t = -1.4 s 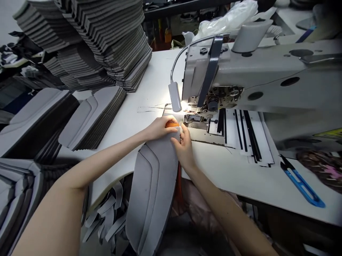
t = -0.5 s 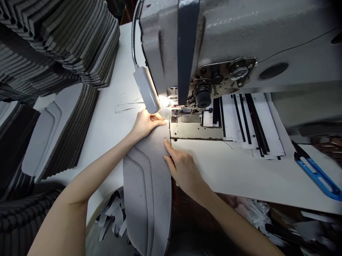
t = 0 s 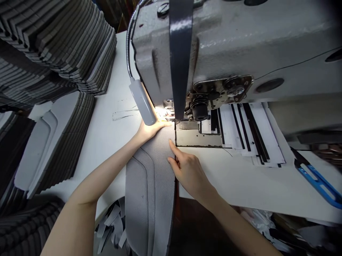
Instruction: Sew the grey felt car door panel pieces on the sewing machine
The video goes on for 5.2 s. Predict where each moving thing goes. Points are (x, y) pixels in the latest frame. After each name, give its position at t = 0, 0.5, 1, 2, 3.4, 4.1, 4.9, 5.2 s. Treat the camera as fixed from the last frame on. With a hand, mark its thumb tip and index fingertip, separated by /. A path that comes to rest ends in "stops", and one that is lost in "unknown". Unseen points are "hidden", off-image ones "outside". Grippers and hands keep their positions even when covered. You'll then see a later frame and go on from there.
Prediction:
short grey felt panel: (151, 188) (151, 191) (154, 193) (151, 198) (153, 188) (153, 174) (151, 162) (150, 156)
white plastic strip with black edge: hidden hidden hidden (171, 194) (175, 185) (176, 174) (173, 164) (172, 156)
left hand: (172, 123)/(165, 121) (170, 135)/(176, 133) (168, 140)/(178, 133) (164, 141)/(177, 136) (174, 140)/(176, 139) (174, 167)/(183, 157) (172, 157)/(183, 147) (171, 149)/(181, 139)
right hand: (171, 158)/(167, 143) (173, 155)/(168, 141) (182, 152)/(180, 143) (174, 255)/(164, 244) (186, 223)/(183, 225) (184, 215)/(182, 205) (182, 201)/(175, 179) (175, 200)/(174, 176)

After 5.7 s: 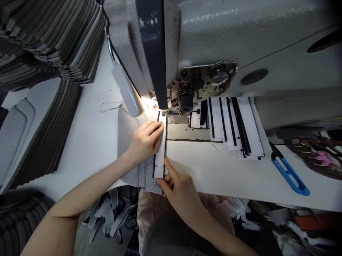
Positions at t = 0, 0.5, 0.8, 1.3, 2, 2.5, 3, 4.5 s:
short grey felt panel: (138, 135) (136, 128) (136, 122) (135, 121) (148, 111) (150, 108) (149, 106) (113, 182)
white plastic strip with black edge: (160, 139) (162, 128) (162, 121) (162, 119) (163, 118) hidden hidden hidden
left hand: (160, 135)/(169, 128) (160, 132)/(168, 126) (161, 133)/(168, 128) (162, 133)/(167, 130) (159, 126)/(165, 128) (156, 123)/(162, 123) (156, 115)/(161, 115) (106, 197)/(104, 190)
right hand: (159, 179)/(160, 157) (159, 171)/(161, 150) (160, 162)/(162, 145) (162, 149)/(167, 128) (167, 130)/(167, 122) (174, 129)/(164, 125) (175, 129)/(166, 124) (118, 180)/(117, 140)

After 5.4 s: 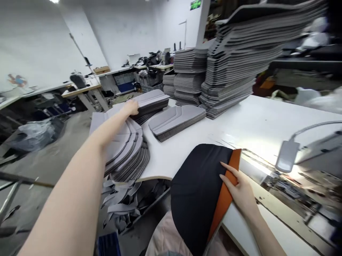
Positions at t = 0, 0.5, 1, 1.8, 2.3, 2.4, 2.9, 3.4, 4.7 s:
short grey felt panel: (197, 196) (194, 182) (192, 182) (222, 166) (241, 157) (234, 156) (231, 160) (227, 165) (223, 160)
orange leather strip: (224, 193) (225, 180) hidden hidden hidden hidden hidden hidden hidden
long grey felt panel: (142, 100) (185, 98) (221, 224) (231, 209) (254, 206) (237, 206) (248, 210) (240, 211) (226, 210)
left hand: (141, 114)/(139, 108) (187, 109)/(185, 112) (251, 188)/(249, 190) (263, 179)/(256, 175) unknown
right hand: (220, 174)/(221, 164) (232, 163)/(226, 156) (238, 183)/(237, 184) (266, 207)/(252, 206) (277, 205)/(262, 204) (279, 205)/(262, 204) (278, 204)/(265, 202) outside (293, 211)/(276, 201)

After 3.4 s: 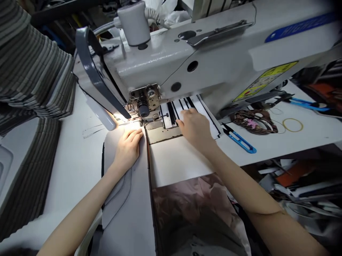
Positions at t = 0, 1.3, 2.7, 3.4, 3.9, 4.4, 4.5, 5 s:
long grey felt panel: (130, 199) (129, 212) (127, 199) (124, 178) (124, 162) (120, 149) (118, 146) (114, 142)
white plastic strip with black edge: hidden (173, 189) (152, 178) (146, 159) (146, 150) (144, 140) (144, 138) (143, 134)
left hand: (137, 140)/(145, 135) (135, 141)/(140, 136) (143, 137)/(146, 136) (143, 135)/(145, 136) (143, 137)/(147, 136) (144, 138)/(146, 140) (144, 139)/(146, 140) (143, 133)/(144, 136)
right hand: (177, 123)/(178, 122) (147, 149)/(142, 150) (154, 162)/(144, 148) (152, 167)/(148, 148) (152, 166)/(149, 149) (154, 161)/(146, 144) (153, 158)/(146, 142) (149, 161)/(151, 136)

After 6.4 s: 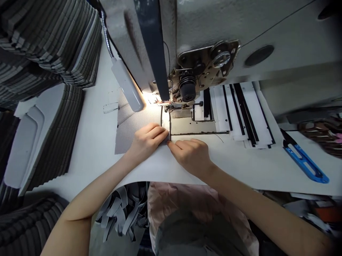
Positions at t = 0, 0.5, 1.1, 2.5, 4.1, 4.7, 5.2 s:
long grey felt panel: (134, 122) (133, 120) (128, 115) (126, 110) hidden hidden hidden
left hand: (163, 136)/(172, 134) (161, 127)/(171, 126) (159, 120)/(167, 118) (156, 112)/(163, 115) unknown
right hand: (177, 143)/(175, 152) (177, 136)/(169, 138) (177, 124)/(171, 127) (177, 127)/(167, 123) unknown

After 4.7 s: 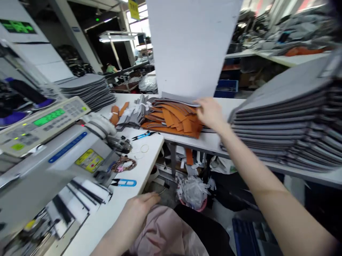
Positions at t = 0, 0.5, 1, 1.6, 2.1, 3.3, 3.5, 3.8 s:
orange leather strip: (179, 108) (122, 165) outside outside outside outside outside outside
left hand: (142, 209)/(162, 202) outside unknown

